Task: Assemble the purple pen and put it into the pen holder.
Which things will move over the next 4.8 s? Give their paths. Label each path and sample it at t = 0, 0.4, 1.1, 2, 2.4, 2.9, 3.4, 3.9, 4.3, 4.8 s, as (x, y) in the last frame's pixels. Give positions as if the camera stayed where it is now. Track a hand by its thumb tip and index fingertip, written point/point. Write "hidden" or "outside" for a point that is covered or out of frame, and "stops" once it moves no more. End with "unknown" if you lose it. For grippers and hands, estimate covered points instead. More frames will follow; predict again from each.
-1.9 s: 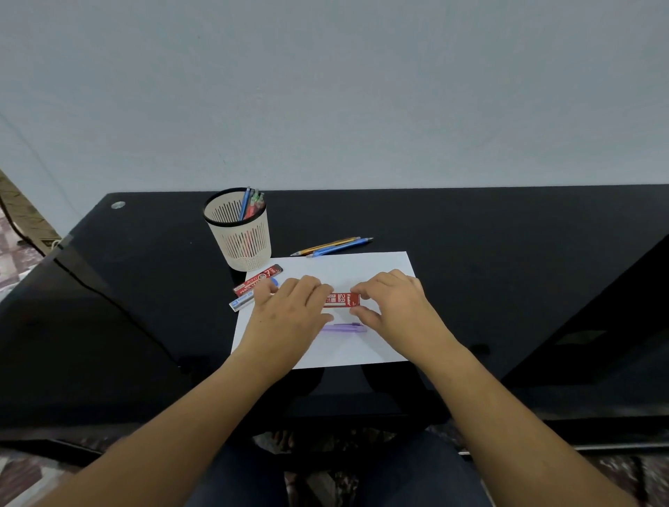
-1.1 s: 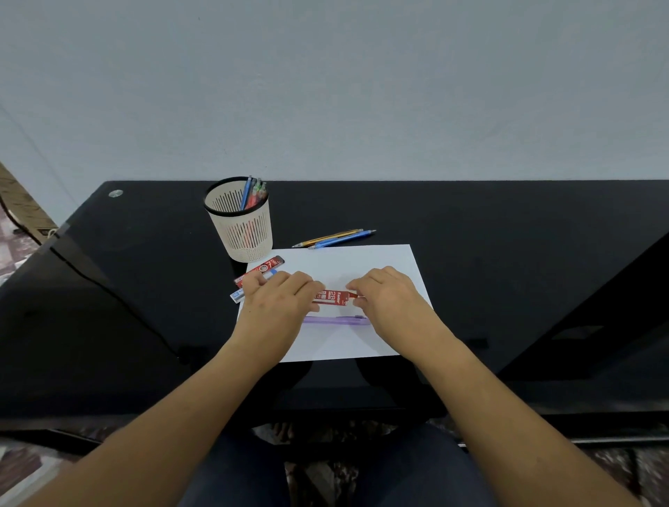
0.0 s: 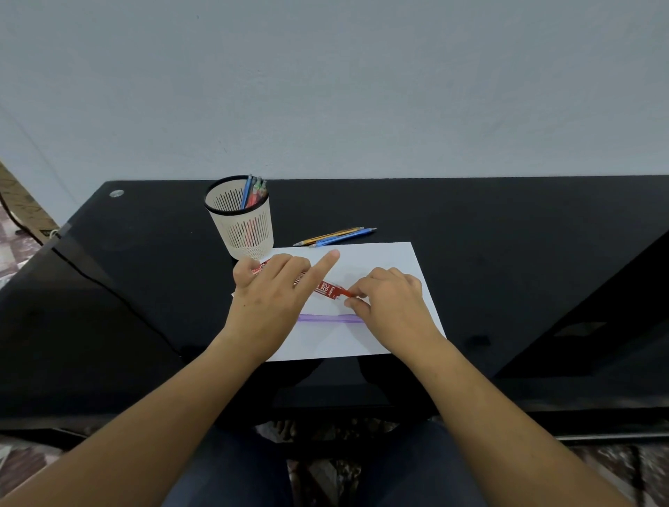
red pencil lead case: (326, 289) (321, 286) (317, 285) (290, 272) (292, 269) (312, 278) hidden hidden hidden (301, 294)
purple mechanical pencil: (326, 318) (326, 318) (326, 318) (326, 318) (326, 318) (326, 318) (326, 318) (326, 318) (326, 318) (347, 318)
thin pencil lead: hidden (342, 294) (338, 292) (343, 285) (343, 289) (345, 288) (345, 285) (345, 280) (354, 281) (368, 284)
left hand: (281, 305)/(316, 254) (279, 312)/(304, 274) (288, 306)/(299, 277) (277, 292)/(274, 263) (284, 291)/(283, 241) (280, 299)/(306, 259) (276, 284)/(313, 254) (325, 281)/(326, 260) (332, 279)/(333, 273) (344, 314)/(341, 294)
right hand: (345, 292)/(345, 283) (340, 300)/(344, 285) (345, 289)/(342, 287) (369, 283)/(367, 287) (366, 286)/(365, 290) (368, 285)/(367, 288) (370, 283)/(370, 289) (371, 279)/(366, 283) (366, 285)/(366, 265) (385, 290)/(383, 288)

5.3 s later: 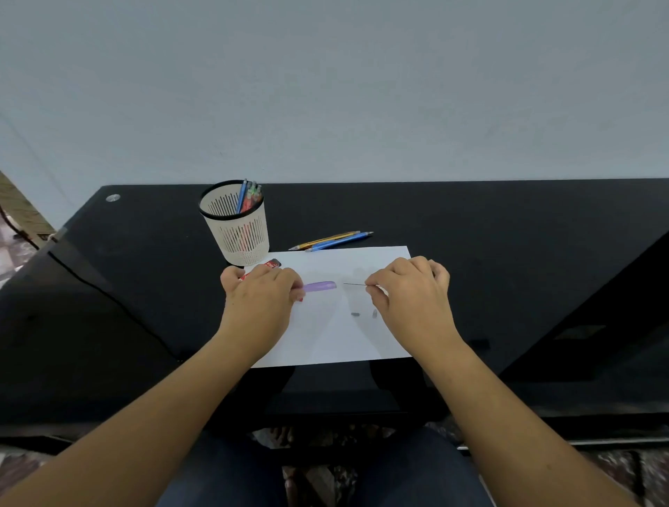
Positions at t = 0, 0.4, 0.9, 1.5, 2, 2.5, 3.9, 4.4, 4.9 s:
purple mechanical pencil: (310, 287) (306, 288) (308, 286) (308, 282) (300, 270) (301, 267) (302, 271) stops
thin pencil lead: (356, 284) (348, 286) (351, 284) (355, 282) (350, 271) (341, 260) (342, 271) stops
left hand: (297, 282)/(299, 283) (295, 284)/(296, 280) (295, 283)/(298, 280) (290, 280)/(296, 275) (285, 276)/(289, 268) (286, 277)/(289, 269) (286, 281)/(290, 272) stops
right hand: (377, 288)/(373, 287) (368, 289)/(364, 289) (370, 284)/(365, 284) (375, 288)/(370, 286) (366, 274)/(361, 270) (357, 259)/(352, 259) (357, 275)/(355, 268) (352, 275)/(347, 271) (353, 273)/(350, 274)

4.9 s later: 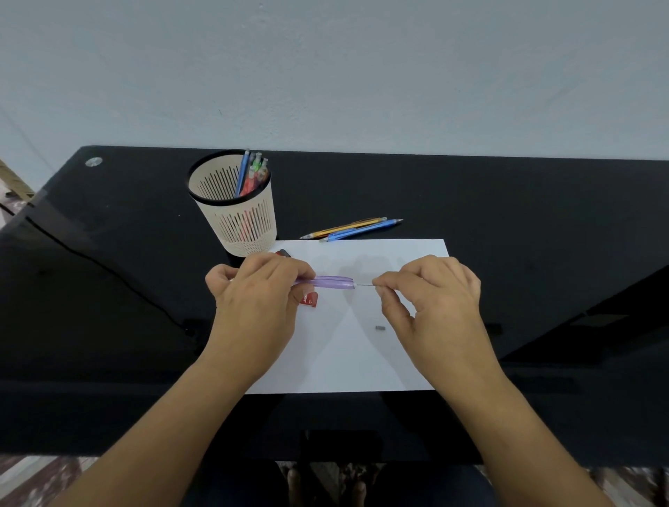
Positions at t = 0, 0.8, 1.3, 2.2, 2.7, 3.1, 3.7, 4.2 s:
purple mechanical pencil: (320, 281) (315, 282) (307, 275) (310, 284) (318, 287) (316, 292) (319, 293) (323, 297)
thin pencil lead: (366, 284) (364, 282) (344, 251) (357, 273) (363, 274) (365, 288) (366, 295) (366, 296)
left hand: (298, 290)/(307, 278) (292, 289)/(302, 275) (286, 278)/(296, 268) (291, 296)/(293, 283) (299, 301)/(303, 290) (297, 304)/(301, 291) (301, 305)/(305, 292) (305, 306)/(309, 293)
right hand: (385, 284)/(379, 283) (390, 322)/(401, 280) (391, 338)/(390, 333) (384, 297)/(379, 273) (385, 295)/(381, 268) (384, 295)/(376, 280) (383, 297)/(376, 296) (373, 298)/(370, 279)

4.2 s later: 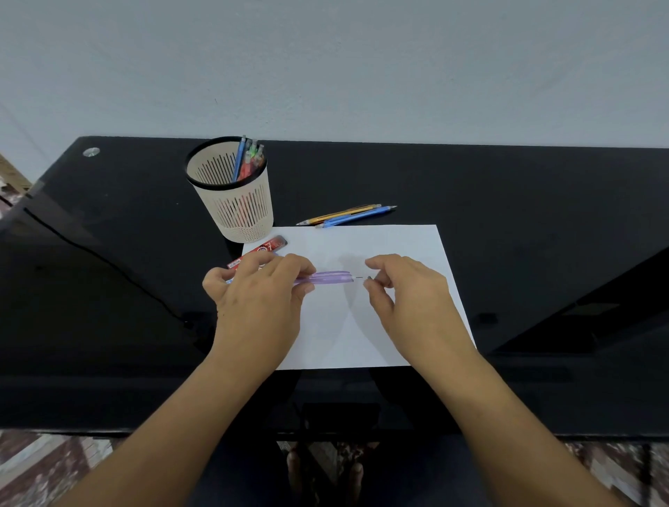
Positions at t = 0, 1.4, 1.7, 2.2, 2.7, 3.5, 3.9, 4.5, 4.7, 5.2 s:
purple mechanical pencil: (319, 278) (321, 284) (324, 289) (326, 290) (327, 292) (326, 289) (323, 290) (328, 293) (333, 295) (348, 290)
small pencil end cap: hidden hidden hidden hidden hidden (369, 287) (363, 290) (360, 291) (365, 293) (370, 257)
left hand: (302, 288)/(305, 274) (303, 292)/(309, 279) (306, 296)/(314, 285) (306, 297)/(313, 286) (308, 292)/(317, 277) (308, 287)/(319, 271) (303, 285)/(313, 268) (309, 288)/(321, 273) (317, 286)/(330, 271) (320, 306)/(324, 278)
right hand: (367, 279)/(364, 261) (363, 288)/(358, 277) (365, 292)/(359, 285) (393, 299)/(390, 264) (399, 299)/(387, 298) (378, 296)/(365, 282) (369, 287)/(364, 283) (362, 291)/(360, 288) (365, 292)/(364, 287) (367, 291)/(358, 272)

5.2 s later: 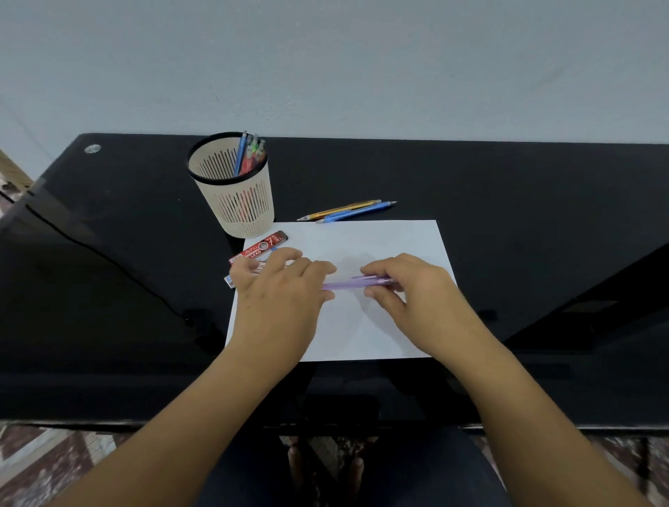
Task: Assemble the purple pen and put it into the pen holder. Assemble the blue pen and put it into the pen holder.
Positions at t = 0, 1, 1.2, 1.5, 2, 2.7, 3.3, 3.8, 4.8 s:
purple mechanical pencil: (348, 283) (370, 232) (369, 235) (370, 238) (371, 236) (377, 236) (360, 166) (241, 144) (253, 160)
small pencil end cap: (370, 251) (380, 176) (382, 180) (384, 183) (387, 178) (394, 177) (416, 155) hidden hidden
left hand: (321, 300)/(325, 272) (310, 280)/(310, 265) (310, 279)/(311, 263) (310, 280)/(311, 262) (310, 281)/(311, 263) (312, 279)/(313, 259) (220, 243)/(205, 213) (159, 221)/(142, 189) (309, 236)/(305, 204)
right hand: (367, 285)/(358, 266) (357, 195)/(374, 160) (358, 196)/(378, 164) (362, 194)/(380, 165) (364, 191)/(382, 160) (374, 187)/(389, 159) (375, 153)/(394, 137) (223, 111)/(246, 91) (382, 205)/(372, 191)

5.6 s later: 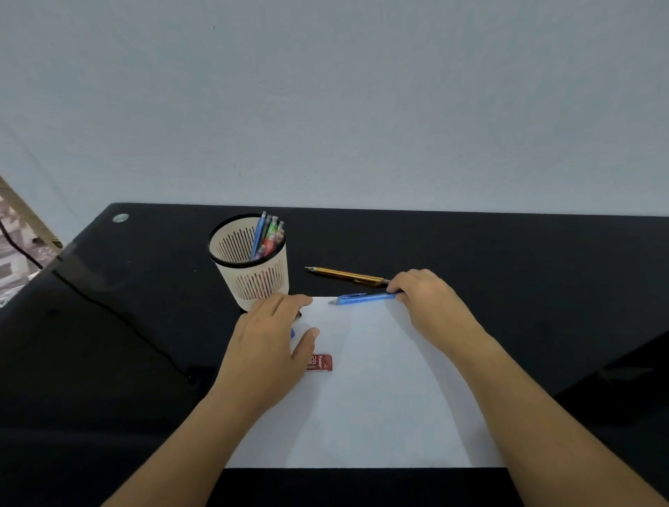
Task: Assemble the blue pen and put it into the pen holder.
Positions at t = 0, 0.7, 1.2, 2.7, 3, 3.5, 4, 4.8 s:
blue mechanical pencil: (368, 298) (378, 385) (438, 388) (350, 389) (331, 375) (339, 378) (343, 383) (328, 381)
small clear pencil cap: hidden hidden hidden (394, 380) (413, 374) (412, 394) hidden hidden
tiny pencil eraser plug: hidden hidden hidden hidden (377, 364) (383, 371) (391, 379) (391, 418)
left hand: (319, 327)/(312, 292) (344, 391)/(337, 366) (328, 380)/(313, 332) (316, 389)/(321, 362) (301, 382)/(307, 359) (307, 387)/(312, 363) (311, 390)/(316, 364) (299, 388)/(301, 364)
right hand: (398, 298)/(384, 285) (418, 370)/(400, 363) (419, 379)/(418, 366) (401, 381)/(388, 363) (420, 378)/(407, 367) (418, 391)/(401, 378) (393, 383)/(389, 374) (389, 412)/(391, 404)

